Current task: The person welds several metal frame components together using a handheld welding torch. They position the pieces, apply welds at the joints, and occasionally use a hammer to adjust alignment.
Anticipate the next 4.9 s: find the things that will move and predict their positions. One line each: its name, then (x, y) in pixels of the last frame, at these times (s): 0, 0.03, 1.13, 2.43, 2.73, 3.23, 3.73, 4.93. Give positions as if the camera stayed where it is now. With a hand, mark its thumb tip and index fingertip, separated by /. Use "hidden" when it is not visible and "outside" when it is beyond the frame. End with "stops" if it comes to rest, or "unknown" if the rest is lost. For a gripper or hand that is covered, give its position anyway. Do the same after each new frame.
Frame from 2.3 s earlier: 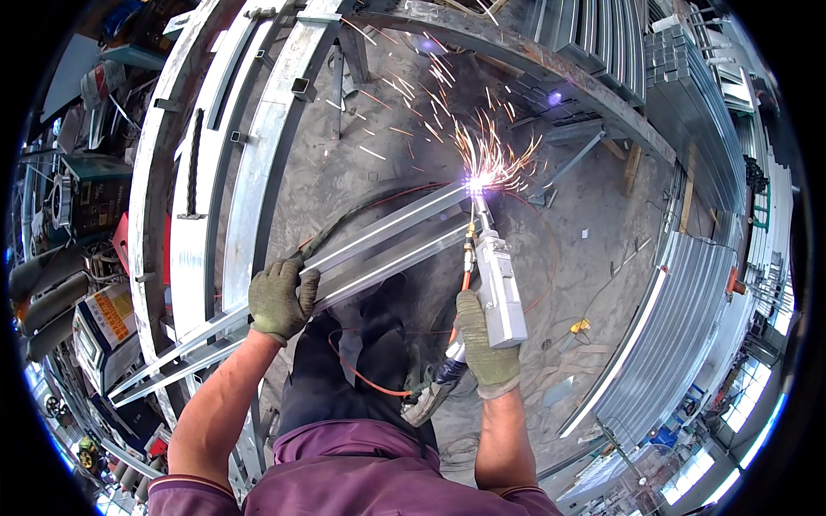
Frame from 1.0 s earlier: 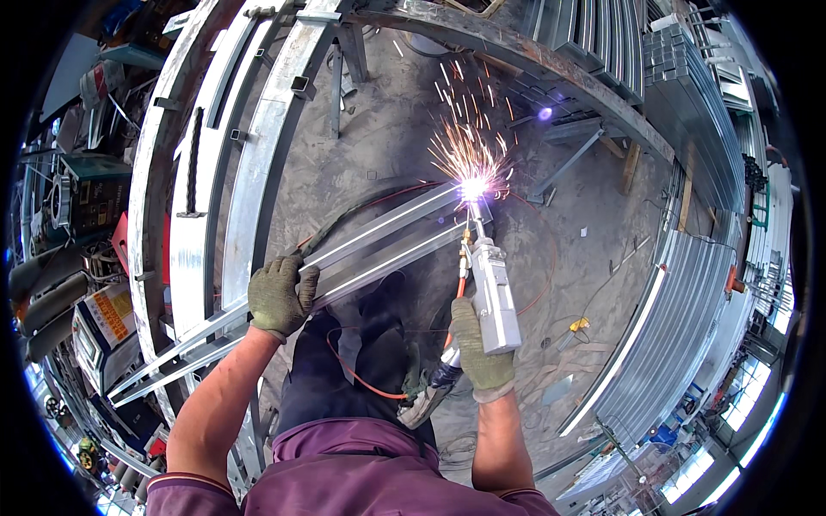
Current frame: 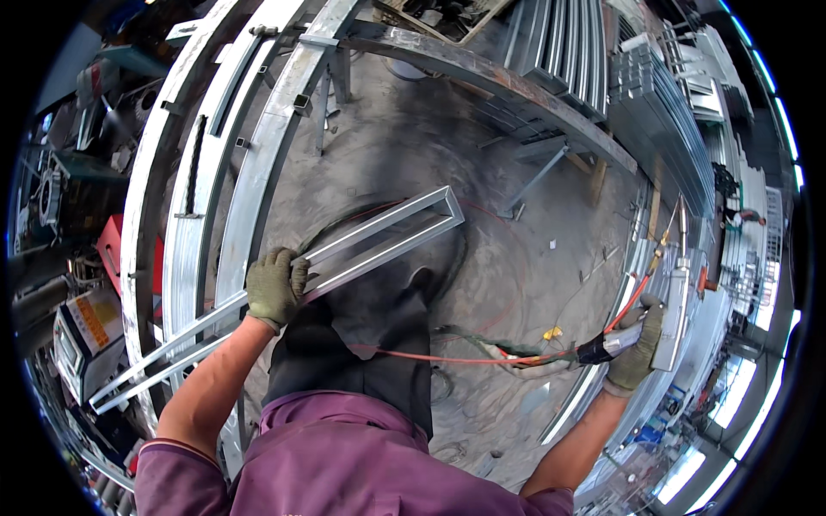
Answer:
handheld welding torch: (675, 307) (677, 294) (541, 220) (540, 282) (530, 272) (527, 226) (541, 251) (511, 314)
long narrow metal tube frame: (294, 281) (293, 279) (280, 291) (293, 275) (292, 282) (252, 313) (274, 295) (313, 266)
left hand: (302, 263)/(291, 255) (299, 261)/(287, 253) (275, 251)/(274, 271) (392, 254)/(369, 242) (392, 255)/(370, 248) (397, 260)/(374, 249) (410, 264)/(393, 242) (221, 88)/(213, 103)
right hand: (656, 305)/(643, 295) (658, 291)/(646, 281) (545, 253)/(536, 239) (527, 306)/(524, 296) (518, 299)/(515, 288) (505, 253)/(504, 247) (516, 273)/(515, 272) (478, 323)/(479, 321)

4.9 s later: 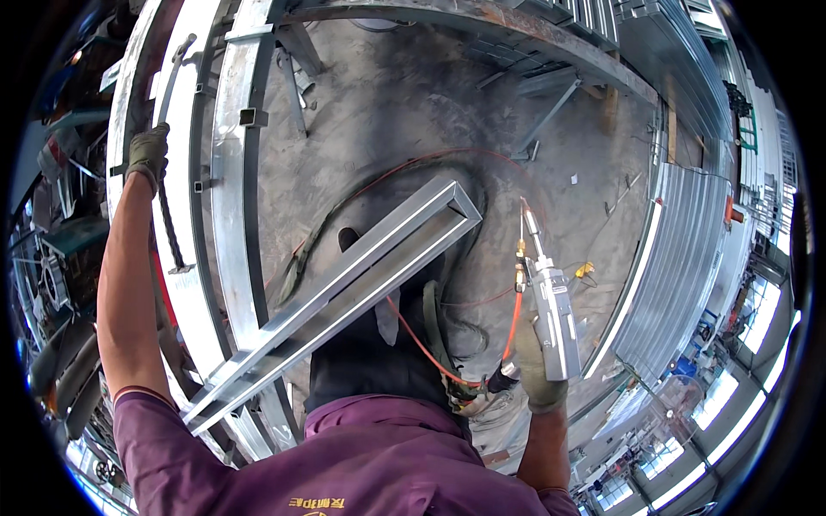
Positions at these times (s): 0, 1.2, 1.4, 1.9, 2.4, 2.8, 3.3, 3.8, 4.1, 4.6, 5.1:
handheld welding torch: (552, 316) (503, 322) (503, 323) (501, 323) (501, 323) (501, 324) (501, 325) (499, 337) (402, 339) (370, 337) (382, 309)
long narrow metal tube frame: (329, 303) (329, 303) (329, 303) (329, 303) (329, 303) (329, 303) (329, 303) (329, 303) (329, 303) (329, 303) (328, 321)
hammer with metal handle: (164, 103) (347, 233) (349, 233) (350, 232) (354, 232) (356, 231) (357, 231) (466, 281) (509, 279) (510, 279) (540, 285)
left hand: (167, 123)/(165, 143) (357, 297)/(357, 305) (356, 297)/(355, 303) (357, 297)/(354, 302) (362, 296)/(358, 305) (363, 297)/(359, 303) (364, 298)/(361, 302) (446, 377)/(429, 308) (439, 372)/(442, 323) (440, 372)/(430, 332) (386, 314)/(376, 291)
right hand: (518, 330)/(518, 327) (476, 341)/(480, 329) (473, 342)/(477, 328) (473, 339)/(479, 336) (472, 338)/(479, 335) (473, 338)/(480, 336) (473, 338)/(481, 339) (463, 359)/(477, 334) (425, 389)/(441, 331) (516, 249)/(503, 258) (553, 247)/(543, 267)

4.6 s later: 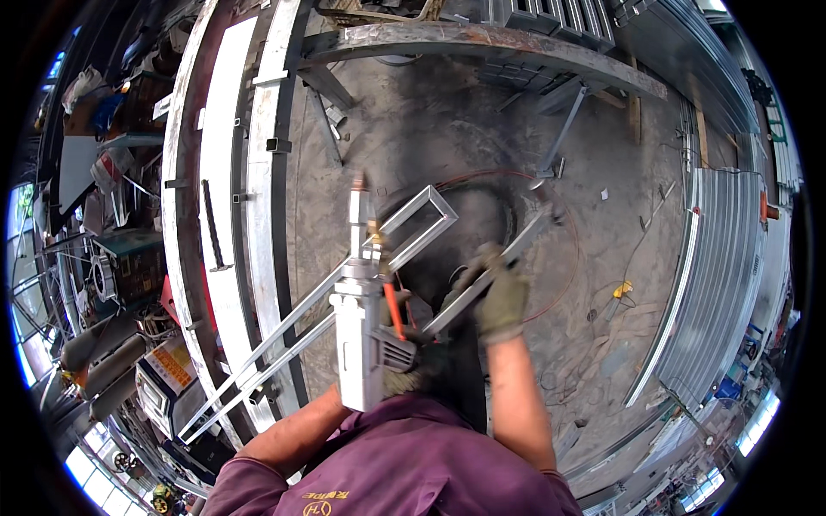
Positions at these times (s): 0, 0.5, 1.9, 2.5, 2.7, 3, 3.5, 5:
handheld welding torch: (359, 322) (382, 307) (349, 298) (292, 299) (283, 294) (285, 295) (285, 296) (281, 318)
long narrow metal tube frame: (314, 316) (325, 308) (318, 309) (303, 304) (296, 309) (293, 309) (289, 309) (290, 342)
hammer with metal handle: (488, 275) (529, 286) (495, 280) (505, 265) (498, 262) (492, 264) (477, 270) (332, 245)
left hand: (419, 361)/(416, 325) (386, 312)/(378, 290) (377, 308)/(369, 293) (356, 314)/(347, 293) (353, 312)/(345, 301) (354, 312)/(347, 304) (354, 312)/(345, 304) (339, 336)/(333, 324)
right hand: (497, 248)/(487, 258) (546, 249)/(537, 269) (488, 273)/(495, 288) (489, 255)/(484, 274) (490, 247)/(489, 270) (483, 249)/(483, 270) (466, 253)/(468, 272) (326, 248)/(333, 250)

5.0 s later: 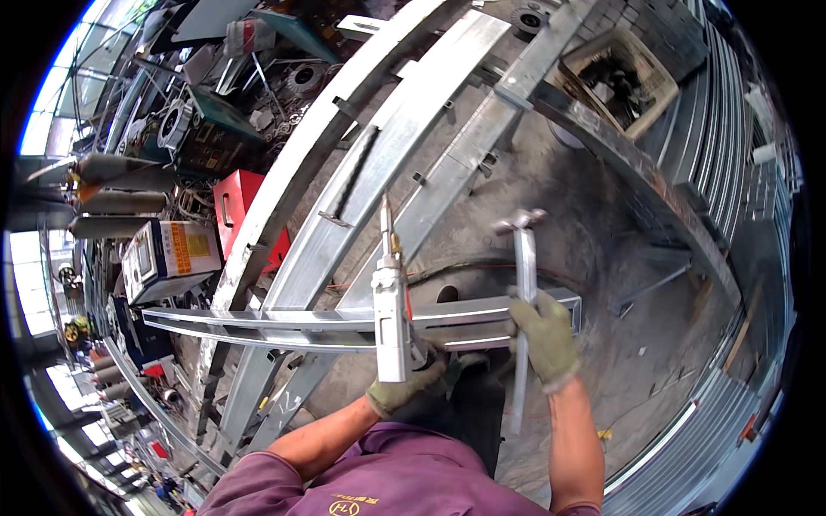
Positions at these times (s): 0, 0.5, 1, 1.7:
handheld welding torch: (391, 316) (348, 350) (345, 320) (588, 399)
long narrow metal tube frame: (355, 329) (372, 331) stops
hammer with metal handle: (525, 303) (388, 178) (369, 175) (369, 175)
left hand: (443, 367)/(441, 353) (407, 375)/(398, 366) (416, 361)/(410, 350) (514, 438)/(515, 407)
right hand: (515, 300)/(507, 300) (378, 166)/(379, 180) (381, 245)/(382, 245) (566, 408)/(563, 391)

